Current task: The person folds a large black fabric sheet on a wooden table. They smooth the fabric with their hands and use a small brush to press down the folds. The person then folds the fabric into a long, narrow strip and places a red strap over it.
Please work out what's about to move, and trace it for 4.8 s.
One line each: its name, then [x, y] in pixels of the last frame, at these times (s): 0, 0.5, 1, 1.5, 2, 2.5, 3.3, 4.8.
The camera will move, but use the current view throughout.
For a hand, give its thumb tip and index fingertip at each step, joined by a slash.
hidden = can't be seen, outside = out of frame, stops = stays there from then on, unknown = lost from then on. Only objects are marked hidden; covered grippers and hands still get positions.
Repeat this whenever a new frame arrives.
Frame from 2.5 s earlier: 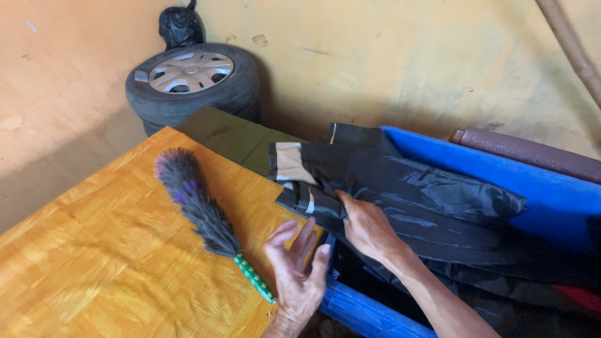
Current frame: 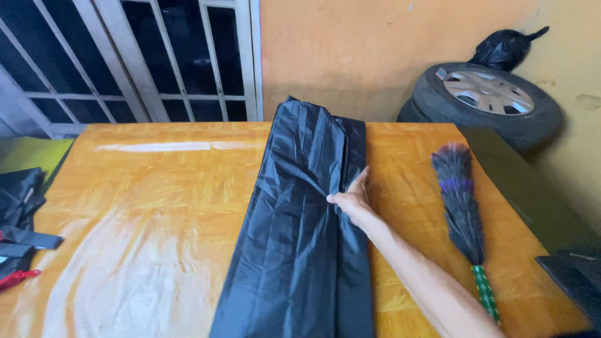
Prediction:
black fabric sheet with silver band: [300, 225] [255, 242] [239, 253] [331, 222] [334, 219] [334, 219] [334, 219] [328, 222]
feather duster with green handle: [463, 218] [463, 218] [463, 218] [493, 197] [245, 241] [521, 222] [316, 222] [511, 208]
right hand: [329, 199]/[371, 168] [259, 212]/[227, 165] [433, 232]/[448, 207] [500, 257]/[501, 246] [318, 320]/[294, 282] [521, 289]/[532, 261] [360, 302]/[345, 278] [513, 272]/[525, 250]

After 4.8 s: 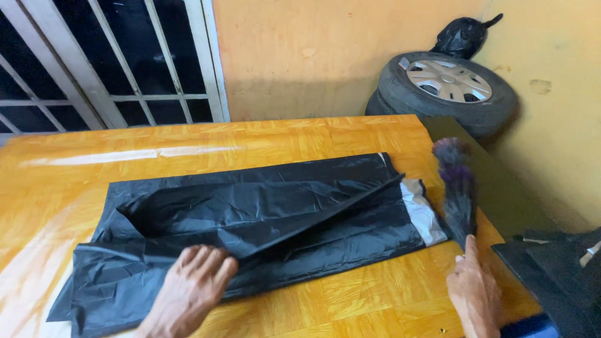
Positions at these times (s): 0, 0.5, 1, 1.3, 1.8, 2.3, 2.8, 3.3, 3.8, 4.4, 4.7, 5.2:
black fabric sheet with silver band: [254, 235] [254, 235] [254, 231] [254, 232] [254, 234] [263, 235] [261, 231] [261, 231] [261, 231] [264, 222] [267, 224] [253, 224]
feather duster with green handle: [458, 197] [453, 196] [466, 195] [463, 195] [472, 198] [449, 164] [330, 219] [351, 204] [468, 200] [466, 196] [469, 198] [464, 192]
left hand: [223, 275]/[229, 272] [214, 230]/[218, 202] [216, 209]/[225, 203] [215, 217]/[220, 191] [220, 203]/[226, 197] [225, 300]/[230, 270] [216, 294]/[196, 256] [251, 309]/[222, 254] [241, 295]/[228, 253] [222, 265]/[226, 226] [201, 224]/[213, 208] [219, 203]/[218, 188]
right hand: [461, 261]/[472, 238] [461, 257]/[473, 240] [463, 258]/[477, 242] [461, 257]/[474, 242] [466, 261]/[481, 245] [434, 276]/[446, 248] [345, 299]/[341, 274] [381, 274]/[376, 246] [472, 259]/[487, 244] [470, 261]/[487, 241] [473, 263]/[491, 242] [470, 259]/[486, 242]

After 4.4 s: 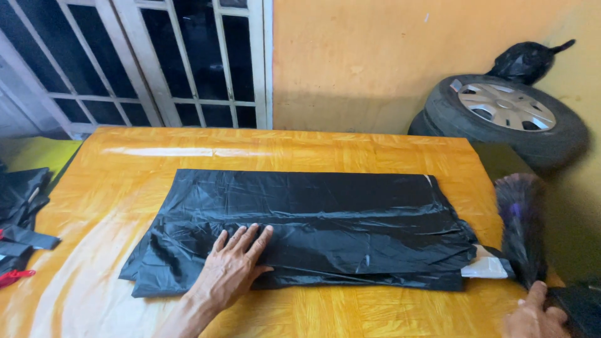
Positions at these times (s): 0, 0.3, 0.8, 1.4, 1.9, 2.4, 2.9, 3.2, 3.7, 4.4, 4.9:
black fabric sheet with silver band: [310, 230] [312, 233] [299, 230] [299, 229] [301, 231] [301, 231] [301, 231] [301, 227] [318, 284] [275, 233] [273, 233]
feather duster with green handle: [524, 233] [527, 235] [524, 228] [521, 232] [291, 247] [263, 243] [507, 229] [513, 236] [513, 236] [513, 236] [507, 235]
left hand: [264, 266]/[272, 229] [248, 224]/[260, 211] [266, 206]/[266, 192] [266, 209]/[263, 173] [248, 245]/[238, 216] [224, 241]/[201, 204] [251, 287]/[269, 256] [242, 265]/[260, 245] [206, 298]/[222, 284] [240, 197]/[248, 186] [246, 275]/[218, 230]
right hand: [523, 305]/[546, 285] [528, 307]/[550, 287] [525, 302]/[545, 286] [529, 311]/[548, 286] [363, 325]/[342, 293] [334, 326]/[317, 283] [499, 291]/[519, 278] [390, 294]/[382, 262] [450, 294]/[418, 268] [367, 184]/[367, 157] [509, 318]/[526, 287]

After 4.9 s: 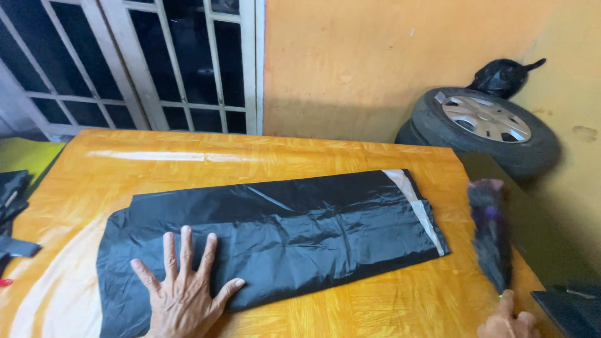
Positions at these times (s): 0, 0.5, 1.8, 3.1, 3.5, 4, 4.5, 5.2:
black fabric sheet with silver band: [272, 242] [272, 242] [272, 242] [272, 242] [272, 242] [282, 241] [262, 199] [271, 265]
feather duster with green handle: [491, 239] [197, 260] [475, 232] stops
left hand: [242, 283]/[214, 237] [199, 287]/[185, 269] [209, 289]/[198, 275] [204, 283]/[199, 275] [192, 323]/[210, 281] [186, 212]/[198, 181] [183, 174]/[181, 157] [165, 320]/[172, 311]
right hand: [495, 319]/[509, 290] [283, 323]/[261, 299] [345, 185]/[339, 182] [325, 188]/[319, 172] [330, 288]/[320, 258] [324, 202]/[313, 169] [335, 167]/[338, 158] [360, 313]/[348, 293]

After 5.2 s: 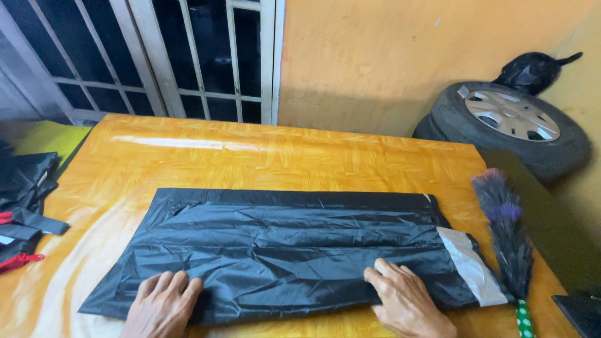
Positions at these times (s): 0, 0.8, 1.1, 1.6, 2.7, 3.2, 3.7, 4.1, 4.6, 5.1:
black fabric sheet with silver band: [296, 253] [308, 258] [308, 258] [308, 258] [298, 259] [305, 254] [314, 246] stops
left hand: [191, 300]/[197, 292] [203, 244]/[170, 227] [171, 248]/[138, 238] [174, 246]/[153, 220] [149, 272]/[157, 260] [231, 257]/[221, 224] [250, 257]/[239, 221] [255, 263]/[234, 219] [258, 261]/[233, 215] [261, 264]/[236, 215]
right hand: [380, 305]/[369, 285] [316, 257]/[326, 222] [320, 257]/[331, 221] [326, 249]/[336, 213] [261, 216]/[264, 208] [261, 219]/[265, 208] [250, 231]/[255, 207] [247, 243]/[257, 211] [321, 234]/[338, 205] [389, 226]/[413, 207]

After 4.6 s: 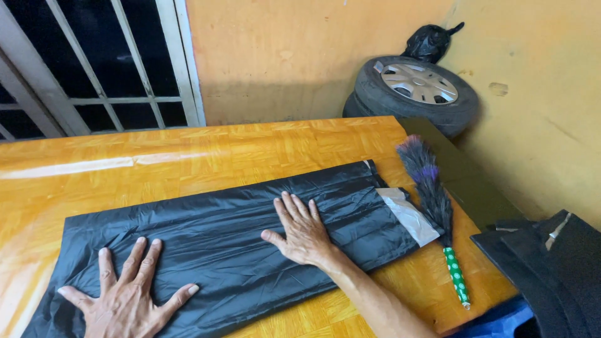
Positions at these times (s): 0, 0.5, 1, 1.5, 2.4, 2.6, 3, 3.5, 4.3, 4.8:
left hand: [196, 282]/[157, 238] [200, 283]/[160, 236] [194, 298]/[155, 239] [195, 299]/[153, 239] [203, 297]/[160, 241] [203, 299]/[161, 243] [165, 276]/[128, 250] [128, 290]/[90, 265] [158, 264]/[141, 235] [141, 274]/[109, 242]
right hand: [262, 234]/[276, 199] [329, 208]/[349, 184] [255, 304]/[255, 245] [362, 238]/[377, 208] [265, 243]/[272, 204] [181, 275]/[178, 237] [176, 274]/[174, 239] [171, 277]/[177, 238] [166, 272]/[177, 233] [168, 271]/[179, 230]

